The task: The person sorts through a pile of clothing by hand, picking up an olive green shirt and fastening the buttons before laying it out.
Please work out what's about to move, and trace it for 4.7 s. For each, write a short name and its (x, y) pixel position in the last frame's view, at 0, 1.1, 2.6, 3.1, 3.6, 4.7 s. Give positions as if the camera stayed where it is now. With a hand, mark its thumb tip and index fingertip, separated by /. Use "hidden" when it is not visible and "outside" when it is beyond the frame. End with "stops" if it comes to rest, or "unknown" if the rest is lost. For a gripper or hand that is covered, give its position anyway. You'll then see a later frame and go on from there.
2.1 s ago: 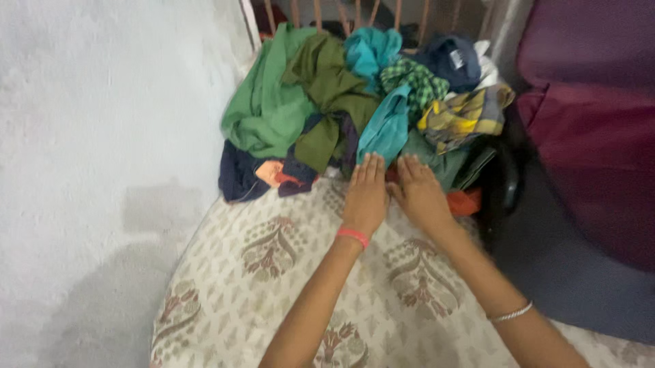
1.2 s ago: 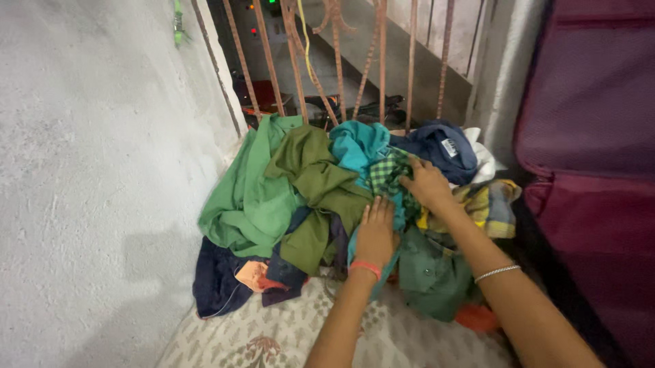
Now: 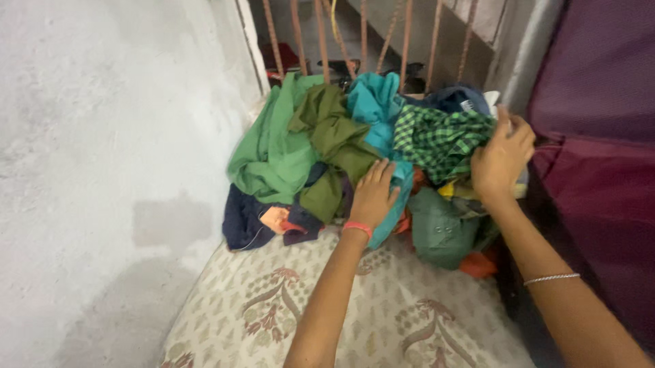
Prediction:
olive green shirt: (334, 141) (346, 156) (357, 157) (451, 282) (434, 322) (421, 315)
green checkered shirt: (442, 138) (461, 154) stops
left hand: (397, 188)/(391, 165) (350, 164)/(343, 149) (317, 204)/(284, 159) (403, 274)/(403, 249) (351, 297)/(336, 267) (311, 284)/(307, 270)
right hand: (484, 149)/(499, 117) (387, 160)/(392, 126) (414, 102)/(385, 102) (464, 198)/(455, 191) (416, 302)/(413, 261) (382, 306)/(375, 276)

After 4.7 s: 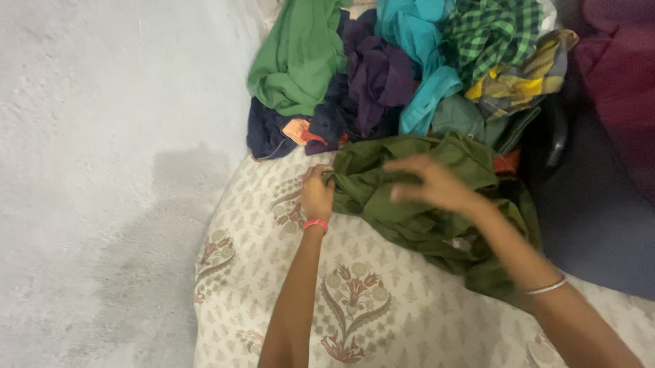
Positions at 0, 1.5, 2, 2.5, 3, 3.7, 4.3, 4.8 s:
olive green shirt: (435, 204) (461, 205) (443, 212) (437, 198) (447, 209) (458, 229) (463, 224) (456, 221)
left hand: (333, 180)/(330, 168) (340, 171)/(335, 166) (327, 169)/(326, 173) (340, 126)/(316, 91) (364, 209)/(372, 198) (355, 180)/(353, 179) (385, 178)/(385, 175) (388, 181)/(386, 182)
right hand: (400, 195)/(394, 170) (486, 123)/(480, 130) (429, 175)/(435, 147) (464, 205)/(486, 175) (398, 164)/(390, 139) (447, 210)/(443, 199) (410, 162)/(418, 161) (405, 180)/(412, 177)

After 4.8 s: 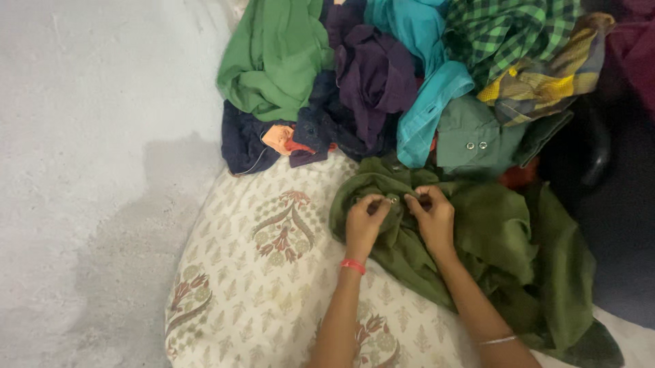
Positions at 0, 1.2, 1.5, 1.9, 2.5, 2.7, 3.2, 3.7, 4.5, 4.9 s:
left hand: (388, 200)/(385, 200) (388, 201)/(390, 203) (390, 205)/(396, 182) (390, 212)/(385, 206) (330, 206)/(333, 198) (333, 211)/(338, 208) (376, 215)/(375, 204) (375, 213)/(368, 196) (360, 208)/(338, 206) (333, 203)/(326, 203)
right hand: (407, 197)/(415, 193) (395, 207)/(401, 195) (397, 208)/(402, 195) (397, 212)/(401, 206) (409, 210)/(413, 186) (404, 218)/(401, 195) (410, 215)/(398, 199) (415, 192)/(407, 180) (408, 245)/(408, 229) (409, 240)/(407, 230)

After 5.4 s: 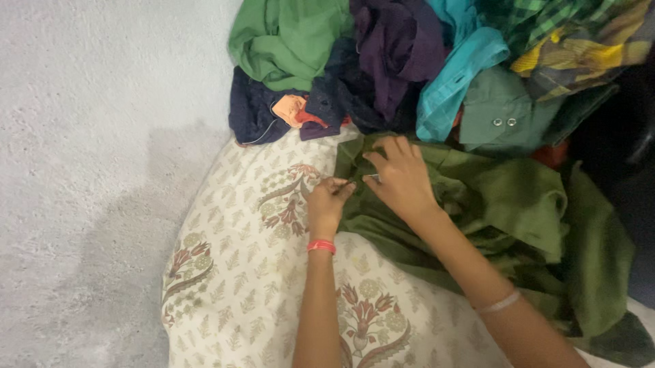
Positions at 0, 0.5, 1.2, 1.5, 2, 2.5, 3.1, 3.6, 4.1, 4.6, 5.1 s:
olive green shirt: (486, 225) (476, 225) (486, 215) (482, 215) (488, 214) (486, 215) (476, 216) (483, 214) (486, 217) (488, 214) (480, 217)
left hand: (352, 186)/(346, 182) (372, 182)/(372, 183) (372, 183)/(374, 183) (371, 181)/(372, 183) (373, 187)/(375, 159) (381, 181)/(383, 169) (343, 174)/(348, 170) (335, 173)/(333, 160) (384, 204)/(379, 194) (361, 176)/(357, 167) (365, 176)/(360, 175)
right hand: (370, 179)/(369, 158) (383, 182)/(387, 175) (384, 183)/(383, 177) (382, 184)/(383, 175) (385, 185)/(391, 175) (390, 182)/(395, 176) (383, 193)/(372, 180) (422, 178)/(413, 166) (413, 193)/(414, 186) (411, 181)/(417, 177) (405, 216)/(407, 198)

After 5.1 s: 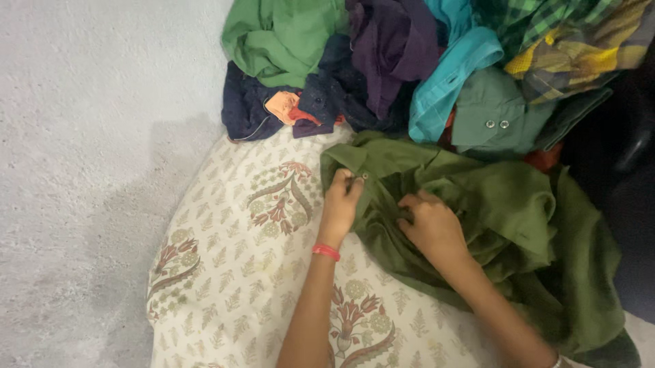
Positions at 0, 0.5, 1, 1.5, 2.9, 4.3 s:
olive green shirt: (477, 227) (485, 231) (477, 234) (477, 233) (478, 245) (482, 231)
left hand: (361, 179)/(356, 177) (344, 169)/(348, 157) (337, 178)/(333, 173) (331, 181)/(316, 162) (380, 200)/(380, 194) (377, 191)/(363, 188)
right hand: (400, 222)/(403, 203) (389, 192)/(378, 202) (432, 198)/(438, 194) (416, 206)/(411, 196) (394, 191)/(395, 182) (386, 198)/(389, 185)

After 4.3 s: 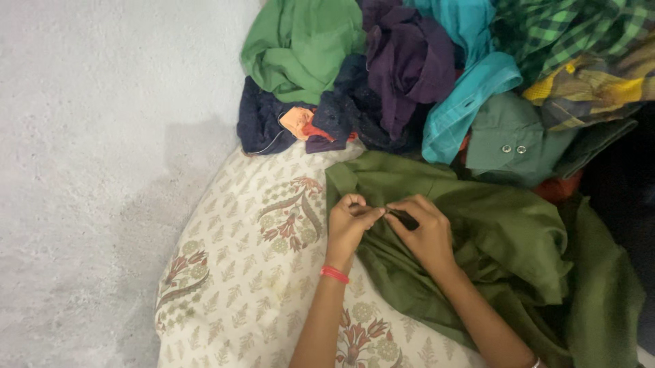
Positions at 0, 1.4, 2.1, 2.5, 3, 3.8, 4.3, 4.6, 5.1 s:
olive green shirt: (486, 254) (484, 262) (475, 250) (471, 277) (461, 290) (453, 284) (448, 264) stops
left hand: (381, 209)/(367, 205) (340, 197)/(331, 183) (323, 152)/(316, 149) (341, 117)/(331, 116) (374, 209)/(374, 192) (371, 207)/(373, 199) (399, 221)/(394, 216) (405, 216)/(403, 210) (407, 217)/(404, 212)
right hand: (390, 216)/(393, 204) (400, 215)/(398, 210) (487, 272)/(517, 209) (514, 298)/(553, 225) (406, 238)/(407, 221) (426, 232)/(433, 225) (417, 213)/(418, 205) (421, 199)/(423, 193) (413, 210)/(419, 207)

